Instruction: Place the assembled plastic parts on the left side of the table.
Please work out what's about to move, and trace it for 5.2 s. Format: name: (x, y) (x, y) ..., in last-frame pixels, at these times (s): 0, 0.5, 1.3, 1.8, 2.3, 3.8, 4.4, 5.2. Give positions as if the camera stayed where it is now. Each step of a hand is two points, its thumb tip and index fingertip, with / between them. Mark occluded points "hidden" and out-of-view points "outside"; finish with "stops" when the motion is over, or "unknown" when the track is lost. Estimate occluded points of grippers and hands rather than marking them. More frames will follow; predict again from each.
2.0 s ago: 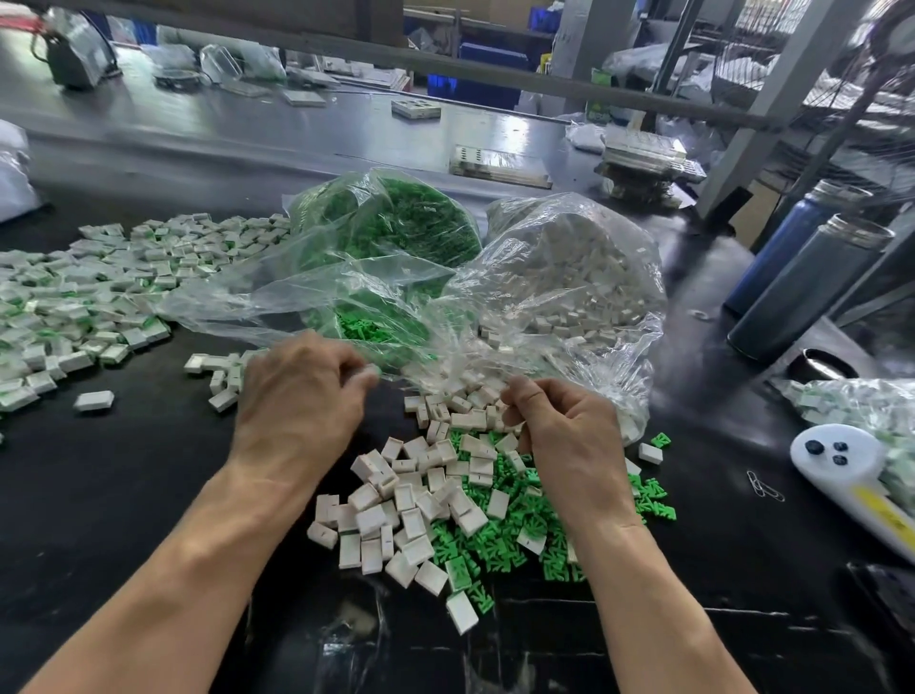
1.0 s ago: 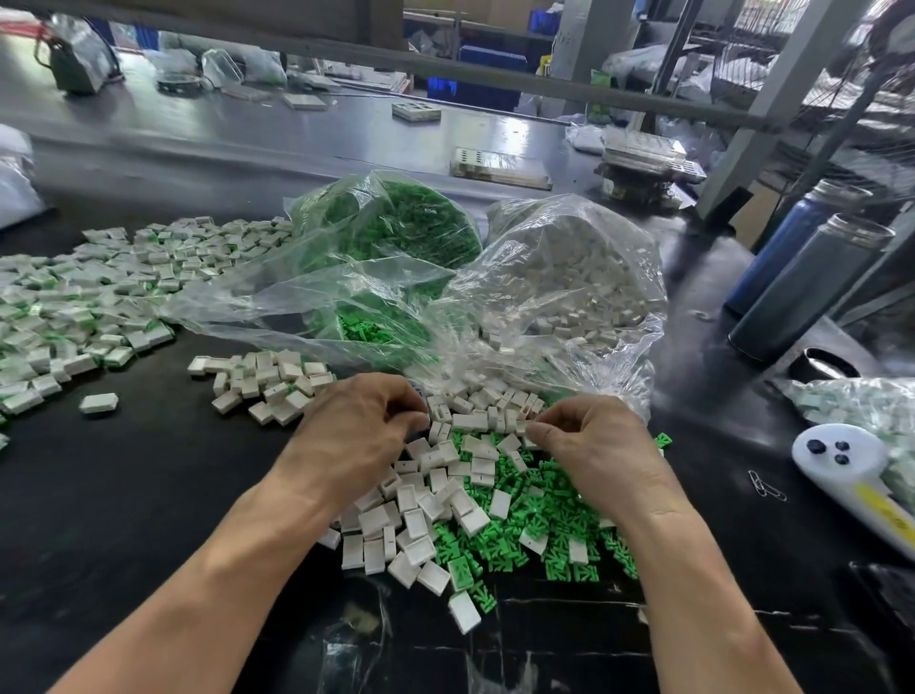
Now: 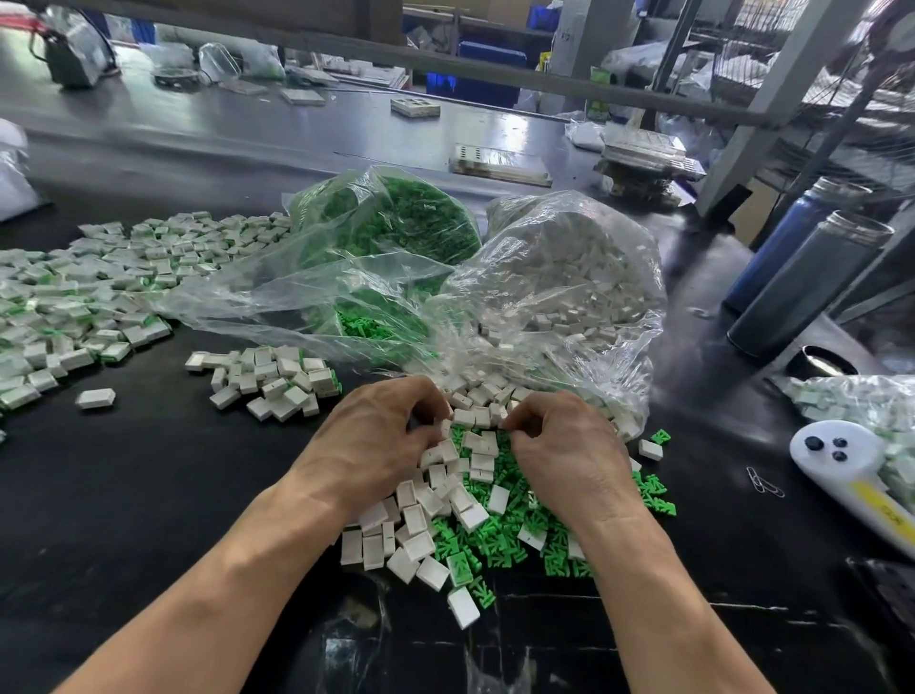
white plastic housing: (443, 426) (441, 418) (445, 386) (448, 388) (453, 389) (452, 388) (459, 377) (458, 383)
left hand: (442, 428)/(449, 414) (448, 416)/(449, 404) (435, 396)/(440, 373) (459, 401)/(461, 376) (470, 397)/(469, 376) (463, 397)/(459, 379) (466, 388)/(462, 370) (463, 394)/(467, 373)
right hand: (518, 427)/(506, 424) (499, 420)/(511, 419) (497, 395)/(504, 390) (494, 386)/(489, 374) (484, 386)/(483, 383) (474, 389)/(476, 388) (479, 385)/(472, 386) (472, 389)/(467, 394)

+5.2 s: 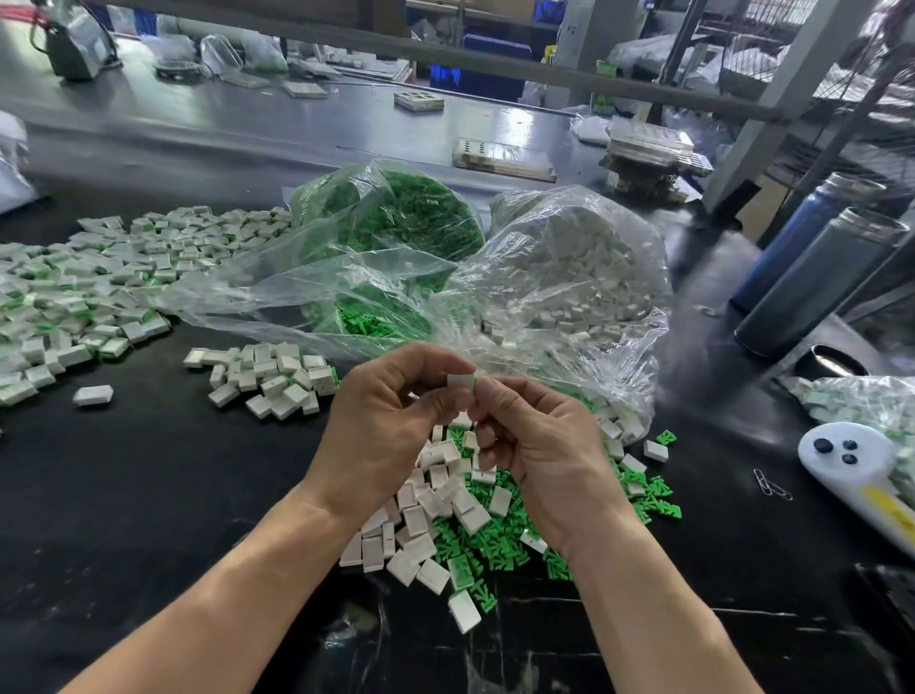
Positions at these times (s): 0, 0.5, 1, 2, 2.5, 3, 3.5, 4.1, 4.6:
white plastic housing: (460, 382) (462, 400) (464, 410) (468, 398) (473, 385) (462, 391) (466, 398) (469, 391) (469, 389)
green plastic insert: (475, 381) (477, 402) hidden hidden (487, 391) (477, 390) hidden hidden hidden
left hand: (465, 394)/(470, 373) (463, 409)/(479, 391) (461, 421)/(475, 403) (467, 413)/(480, 393) (470, 402)/(483, 377) (469, 412)/(478, 387) (464, 409)/(480, 386) (457, 402)/(477, 378) (460, 398)/(478, 379)
right hand: (475, 389)/(469, 394) (476, 407)/(477, 419) (474, 424)/(477, 431) (480, 411)/(478, 418) (490, 399)/(482, 406) (479, 391)/(474, 407) (476, 407)/(483, 416) stops

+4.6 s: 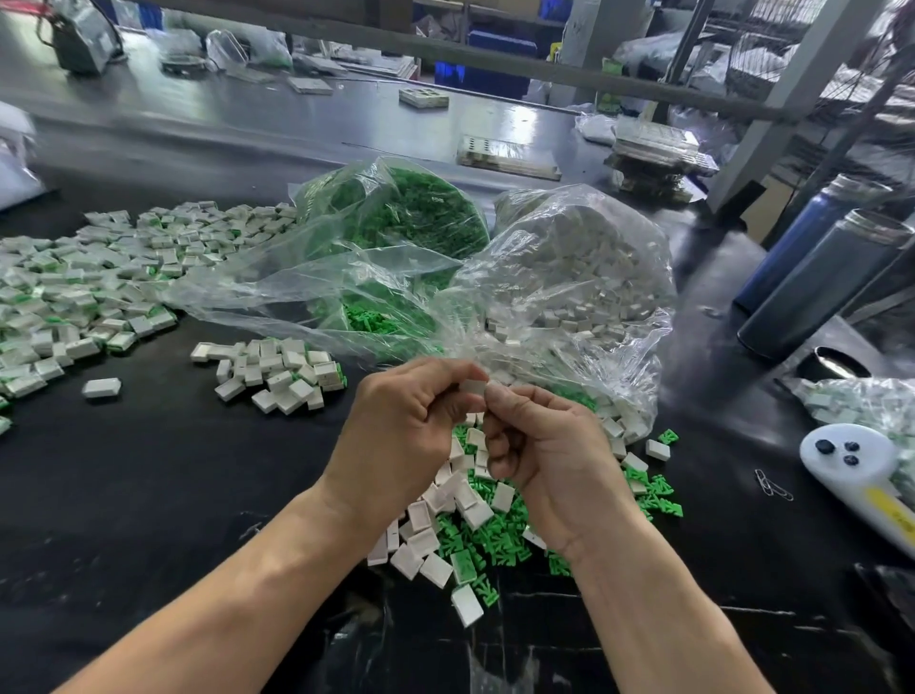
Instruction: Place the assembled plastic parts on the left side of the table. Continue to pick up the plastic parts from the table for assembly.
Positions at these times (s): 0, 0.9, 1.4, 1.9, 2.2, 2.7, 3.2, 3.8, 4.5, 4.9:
white plastic housing: (473, 386) (486, 382) (513, 396) (512, 396) (510, 396) (513, 395) (488, 374) (463, 379) hidden hidden
green plastic insert: hidden (498, 382) (526, 395) (527, 393) (525, 392) (511, 383) (497, 374) (470, 381) hidden hidden
left hand: (464, 395)/(483, 377) (490, 389)/(493, 379) (520, 408)/(521, 398) (517, 404)/(521, 397) (517, 406)/(521, 398) (518, 406)/(521, 397) (494, 386)/(492, 378) (464, 388)/(467, 380) (324, 346)/(327, 343) (339, 334)/(334, 341)
right hand: (483, 399)/(485, 408) (535, 343)/(479, 396) (530, 358)/(477, 381) (530, 359)/(472, 363) (531, 363)/(473, 378) (532, 364)/(476, 380) (535, 345)/(488, 387) (525, 362)/(520, 376) (519, 370)/(517, 388) (521, 374)/(520, 392)

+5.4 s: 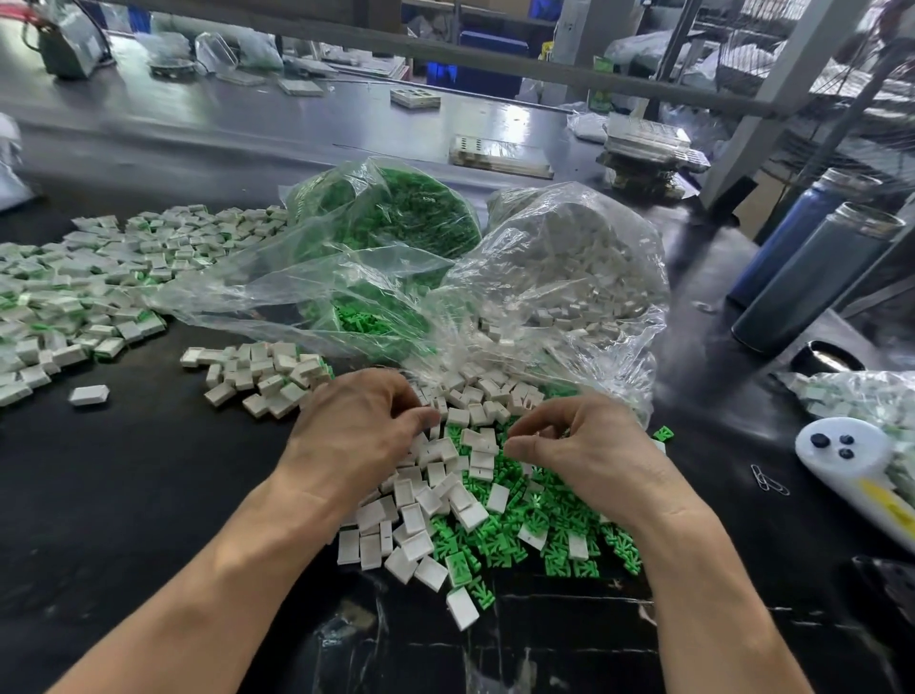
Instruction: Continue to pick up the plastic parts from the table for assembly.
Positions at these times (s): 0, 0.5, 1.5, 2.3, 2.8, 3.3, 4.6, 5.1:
green plastic insert: hidden hidden (508, 385) (486, 370) (480, 381) hidden (483, 375) (480, 379)
left hand: (443, 409)/(423, 419) (450, 407)/(435, 422) (472, 399)/(475, 366) (473, 389)/(474, 361) (474, 397)/(474, 369) (471, 394)/(470, 370) (478, 385)/(474, 364) (471, 389)/(471, 371)
right hand: (500, 439)/(506, 435) (496, 445)/(500, 452) (513, 376)/(499, 368) (496, 377)/(492, 365) (489, 387)/(481, 374) (479, 397)/(476, 382) (490, 382)/(488, 370) (487, 387)/(483, 368)

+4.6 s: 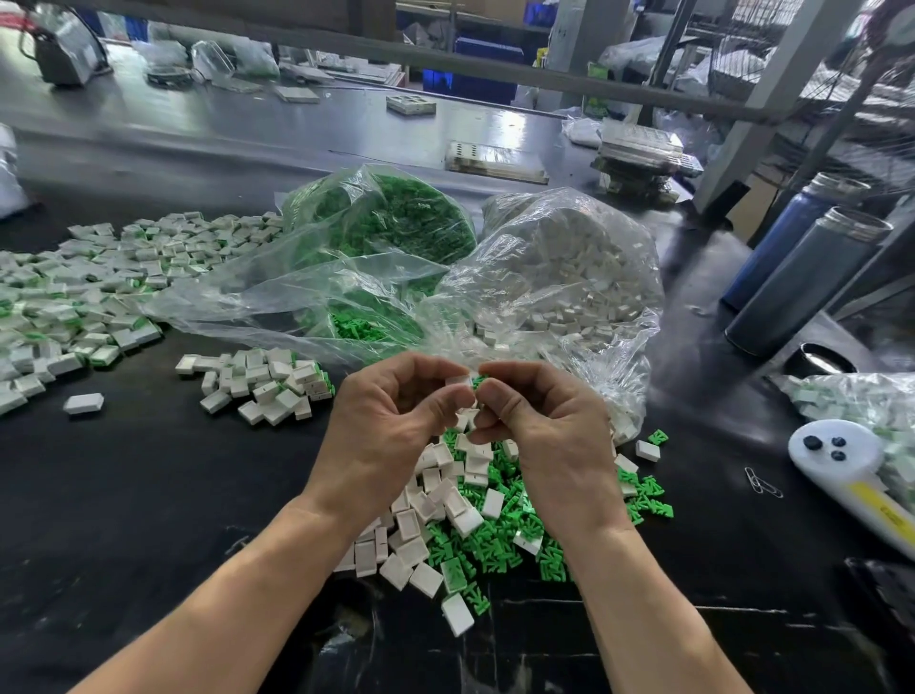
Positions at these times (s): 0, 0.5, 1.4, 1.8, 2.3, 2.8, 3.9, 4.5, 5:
white plastic housing: (462, 381) (459, 383) (458, 387) (458, 401) (454, 399) (458, 395) (465, 392) (496, 404) (499, 405)
green plastic insert: (478, 381) (475, 385) (475, 386) (470, 393) (464, 401) hidden (477, 390) (508, 403) (512, 404)
left hand: (472, 391)/(468, 370) (465, 395)/(465, 377) (469, 397)/(468, 381) (468, 408)/(472, 391) (455, 411)/(465, 394) (455, 401)/(459, 386) (464, 394)/(468, 384) (503, 412)/(505, 402) (511, 416)/(508, 405)
right hand: (485, 388)/(482, 376) (482, 393)/(478, 374) (482, 395)/(477, 382) (481, 402)/(475, 395) (472, 410)/(467, 398) (474, 403)/(467, 401) (501, 370)/(473, 373) (515, 371)/(454, 387) (519, 365)/(460, 386)

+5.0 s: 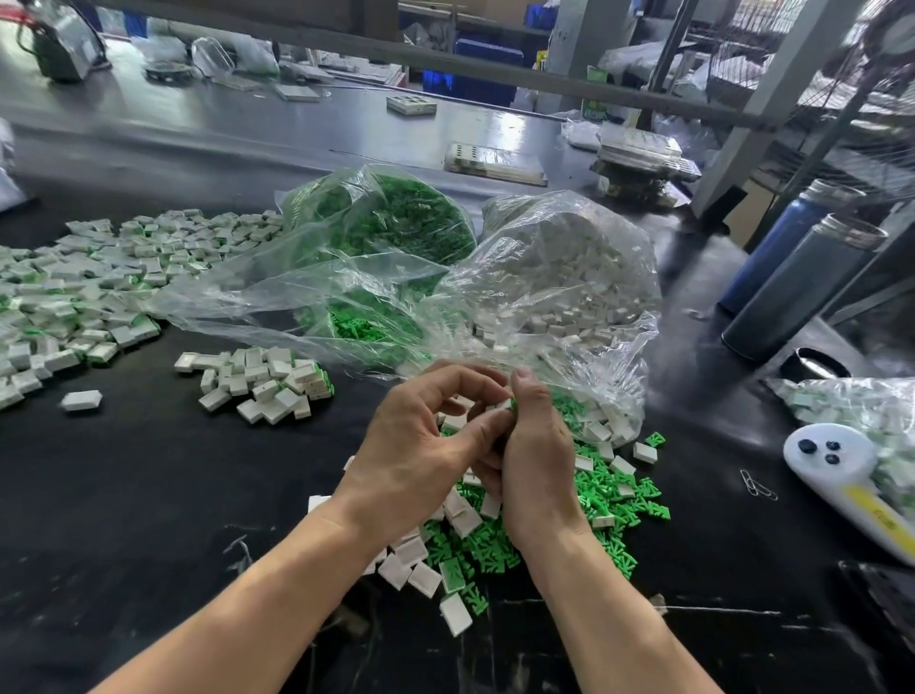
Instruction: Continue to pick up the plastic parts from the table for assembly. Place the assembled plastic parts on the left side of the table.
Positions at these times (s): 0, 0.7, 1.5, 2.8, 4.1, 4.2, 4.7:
white plastic housing: (499, 406) (500, 406) (462, 376) hidden hidden hidden hidden
green plastic insert: (512, 405) (493, 391) (471, 374) hidden hidden hidden hidden
left hand: (511, 417)/(508, 406) (510, 416)/(510, 409) (471, 383)/(466, 376) (309, 367)/(315, 367) (416, 397)/(409, 393) (422, 400)/(415, 394) (446, 402)/(443, 379)
right hand: (519, 366)/(460, 387) (528, 369)/(463, 365) (483, 377)/(475, 382) (496, 391)/(496, 408) (490, 450)/(489, 444) (491, 447)/(490, 445) (481, 453)/(495, 452)

